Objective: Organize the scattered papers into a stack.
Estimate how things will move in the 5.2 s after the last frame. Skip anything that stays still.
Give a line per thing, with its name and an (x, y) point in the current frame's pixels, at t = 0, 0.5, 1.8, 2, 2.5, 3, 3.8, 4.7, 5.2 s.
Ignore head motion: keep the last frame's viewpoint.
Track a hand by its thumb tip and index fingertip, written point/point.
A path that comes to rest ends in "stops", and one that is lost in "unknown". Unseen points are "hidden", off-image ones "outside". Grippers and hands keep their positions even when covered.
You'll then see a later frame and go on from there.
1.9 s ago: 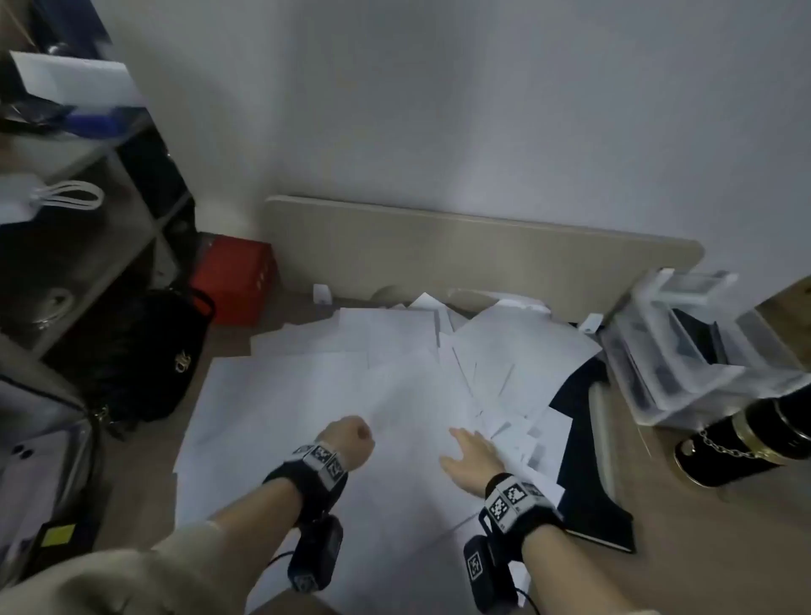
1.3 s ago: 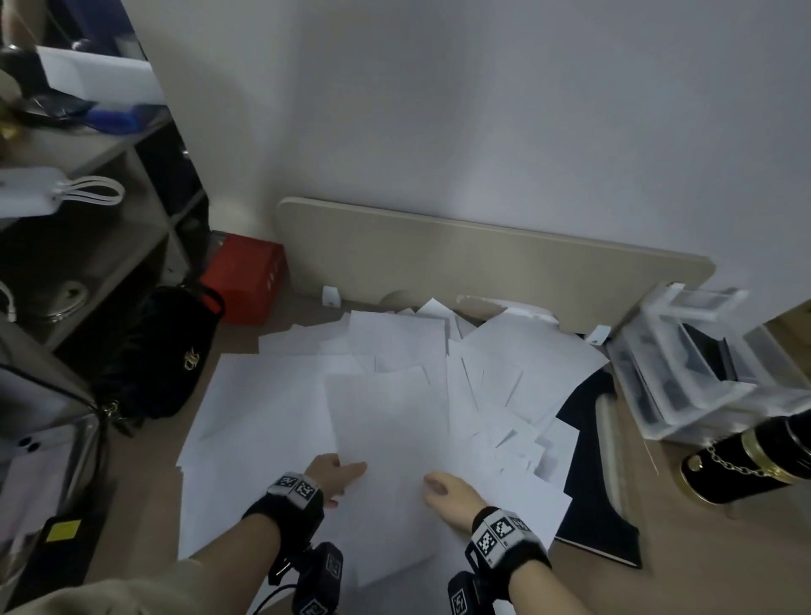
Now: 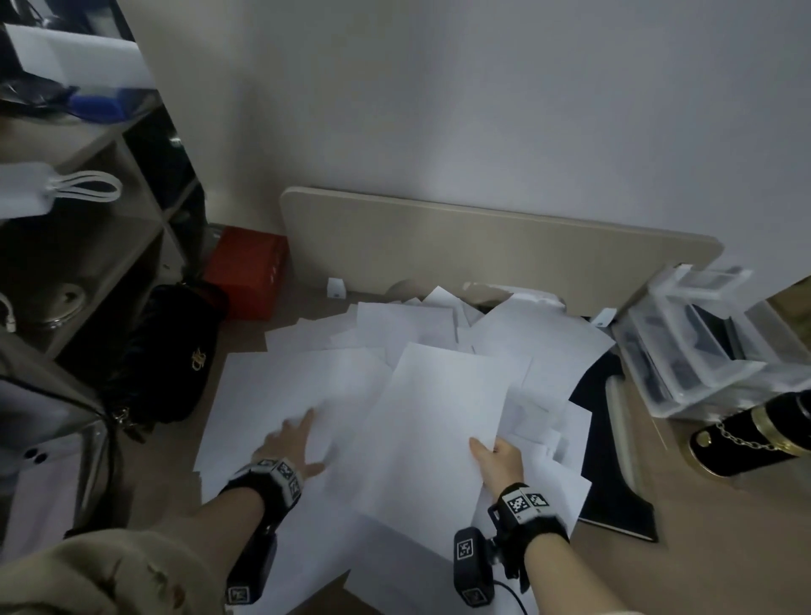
stack of white paper sheets: (431, 446) (424, 463) (394, 474) (396, 460) (393, 452) (405, 443) (421, 368) (425, 407) (425, 442)
left hand: (323, 462)/(309, 409) (316, 451)/(292, 422) (352, 464)/(351, 441) (352, 469)/(364, 440) (361, 441)/(366, 432) (393, 440)/(395, 446) (390, 394)/(395, 386) (353, 390)/(345, 388) (350, 436)/(340, 408)
right hand: (471, 442)/(471, 450) (472, 460)/(479, 469) (442, 476)/(434, 465) (431, 462)/(424, 456) (427, 449)/(439, 438) (445, 440)/(436, 449) (485, 399)/(489, 401) (471, 414)/(468, 421) (473, 436)/(472, 436)

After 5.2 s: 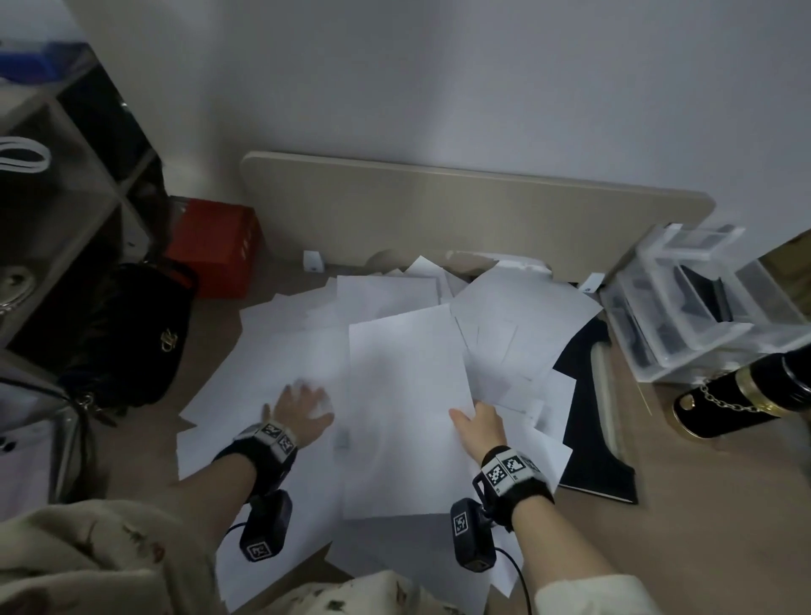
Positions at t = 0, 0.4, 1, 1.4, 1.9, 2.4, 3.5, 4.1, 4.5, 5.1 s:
stack of white paper sheets: (405, 416) (408, 429) (406, 443) (426, 422) (405, 430) (388, 427) (420, 335) (413, 381) stops
left hand: (330, 413)/(319, 385) (307, 411)/(258, 386) (315, 423)/(288, 440) (298, 462)/(293, 473) (340, 401)/(324, 376) (348, 416)/(327, 421) (382, 356)/(376, 338) (364, 283)/(361, 298) (373, 283)/(370, 298) (368, 281)/(367, 301)
right hand: (453, 409)/(453, 409) (456, 424)/(455, 424) (451, 445)/(455, 443) (471, 434)/(474, 437) (429, 465)/(438, 487) (432, 447)/(433, 452) (445, 380)/(453, 366) (488, 308)/(503, 360) (483, 307)/(481, 355) (485, 308)/(465, 322)

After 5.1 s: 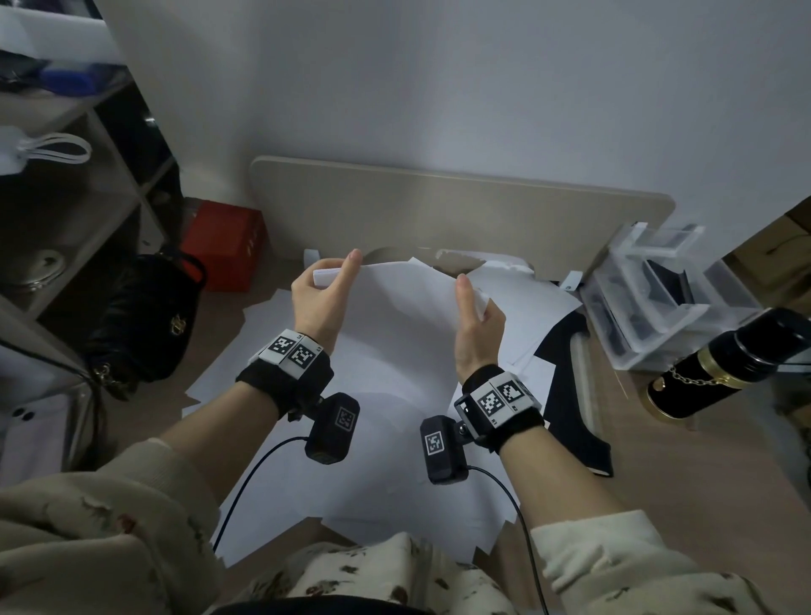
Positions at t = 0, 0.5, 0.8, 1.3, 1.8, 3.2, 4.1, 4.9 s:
stack of white paper sheets: (398, 335) (400, 335) (394, 332) (389, 334) (386, 325) (335, 376) (329, 351) (333, 365)
bunch of white paper sheets: hidden hidden hidden hidden hidden (412, 366) (408, 348) (403, 349)
left hand: (358, 251)/(357, 268) (358, 253)/(358, 272) (364, 276)/(356, 272) (364, 335)/(360, 313) (357, 343)/(357, 337) (298, 375)/(288, 374) (291, 359)/(282, 363) (299, 362)/(283, 366)
right hand: (458, 274)/(443, 288) (463, 277)/(463, 307) (425, 307)/(428, 303) (419, 350)/(423, 349) (421, 346)/(423, 345) (446, 409)/(440, 409) (444, 358)/(446, 344) (409, 372)/(435, 348)

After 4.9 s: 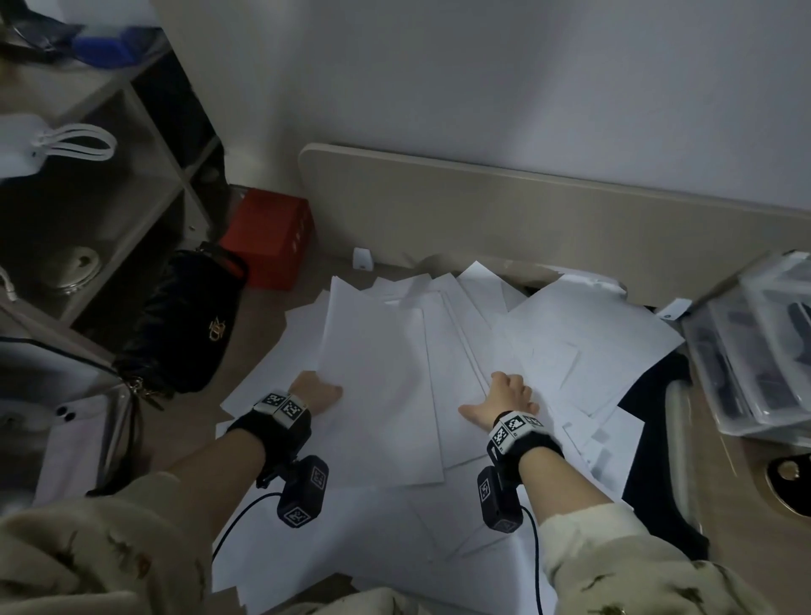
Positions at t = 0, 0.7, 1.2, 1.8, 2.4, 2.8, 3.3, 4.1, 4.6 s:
stack of white paper sheets: (376, 391) (380, 410) (412, 409) (430, 405) (445, 398) (446, 417) (453, 427) (450, 408) (445, 397)
bunch of white paper sheets: (456, 378) (459, 399) (502, 352) (509, 357) hidden hidden hidden hidden hidden
left hand: (339, 387)/(322, 386) (343, 407)/(328, 401) (372, 403)/(367, 404) (385, 402)/(359, 351) (406, 379)/(380, 337) (384, 333)/(362, 318) (384, 310)/(379, 352) (428, 402)/(414, 367) (414, 414)/(411, 387)
right hand: (462, 409)/(494, 380) (473, 430)/(487, 441) (491, 442)/(488, 451) (484, 443)/(495, 460) (488, 424)/(493, 413) (496, 403)/(512, 395) (535, 380)/(532, 395) (489, 414)/(496, 411) (480, 410)/(488, 402)

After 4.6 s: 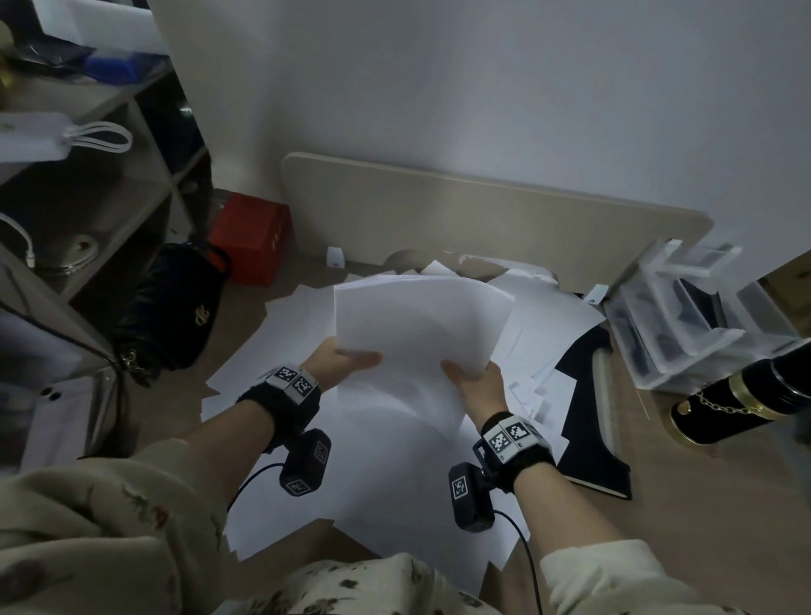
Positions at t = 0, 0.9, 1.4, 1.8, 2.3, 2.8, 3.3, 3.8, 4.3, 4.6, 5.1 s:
stack of white paper sheets: (412, 349) (361, 395) (359, 378) (358, 377) (350, 392) (354, 391) (351, 393) (359, 397) (359, 400) (357, 394) (352, 391)
white paper sheet: hidden (448, 372) (498, 313) (393, 369) hidden hidden hidden hidden hidden hidden hidden
white paper sheet: hidden hidden hidden hidden (436, 362) (436, 388) (462, 300) (366, 394) hidden hidden hidden
white paper sheet: hidden hidden hidden hidden hidden hidden hidden hidden (459, 421) (461, 410) (475, 361)
left hand: (387, 356)/(384, 342) (327, 385)/(309, 387) (326, 374)/(316, 375) (317, 341)/(324, 367) (318, 374)/(313, 376) (320, 371)/(318, 373) (319, 366)/(323, 374) (315, 347)/(324, 386) (322, 387)/(321, 381) (320, 382)/(319, 375) (315, 380)/(313, 373)
right hand: (441, 360)/(448, 355) (479, 398)/(492, 383) (541, 348)/(545, 348) (441, 374)/(442, 376) (449, 390)/(474, 378) (461, 405)/(475, 403) (491, 335)/(492, 339) (404, 393)/(401, 388) (458, 414)/(466, 392) (462, 407)/(458, 403) (552, 352)/(557, 347)

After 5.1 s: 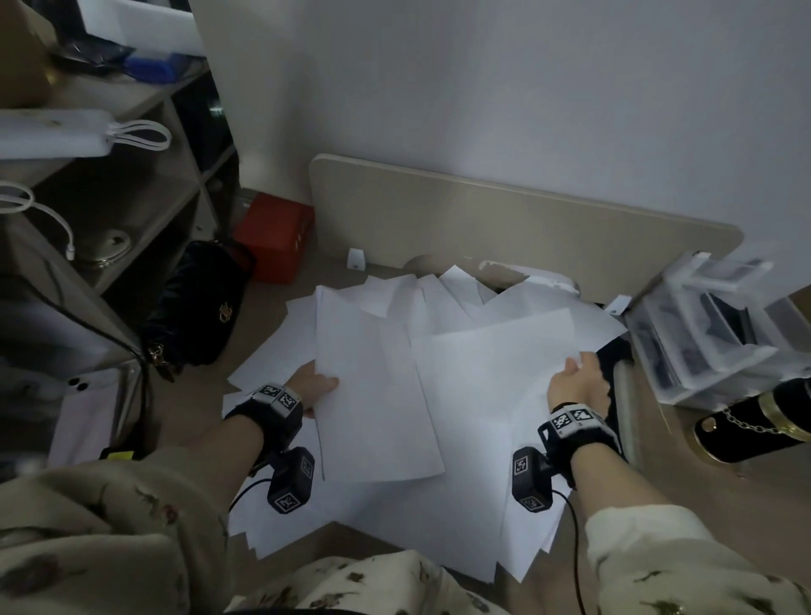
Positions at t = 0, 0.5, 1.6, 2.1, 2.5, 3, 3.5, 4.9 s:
stack of white paper sheets: (373, 393) (394, 387) (424, 366) (423, 343) (376, 339) (329, 351) (333, 333) (347, 381)
white paper sheet: (497, 368) (489, 329) (427, 364) hidden hidden hidden hidden hidden
bunch of white paper sheets: hidden hidden hidden hidden (455, 378) (425, 373) (434, 361) (516, 289)
left hand: (337, 381)/(334, 373) (360, 366)/(358, 367) (396, 358)/(394, 352) (391, 354)/(391, 336) (346, 343)/(339, 348) (298, 356)/(289, 358) (308, 337)/(296, 346) (304, 371)/(300, 376)
right hand: (577, 362)/(581, 357) (550, 357)/(549, 355) (468, 368)/(469, 369) (455, 367)/(463, 349) (451, 389)/(466, 361) (427, 429)/(431, 412) (454, 378)/(456, 390) (544, 338)/(545, 336)

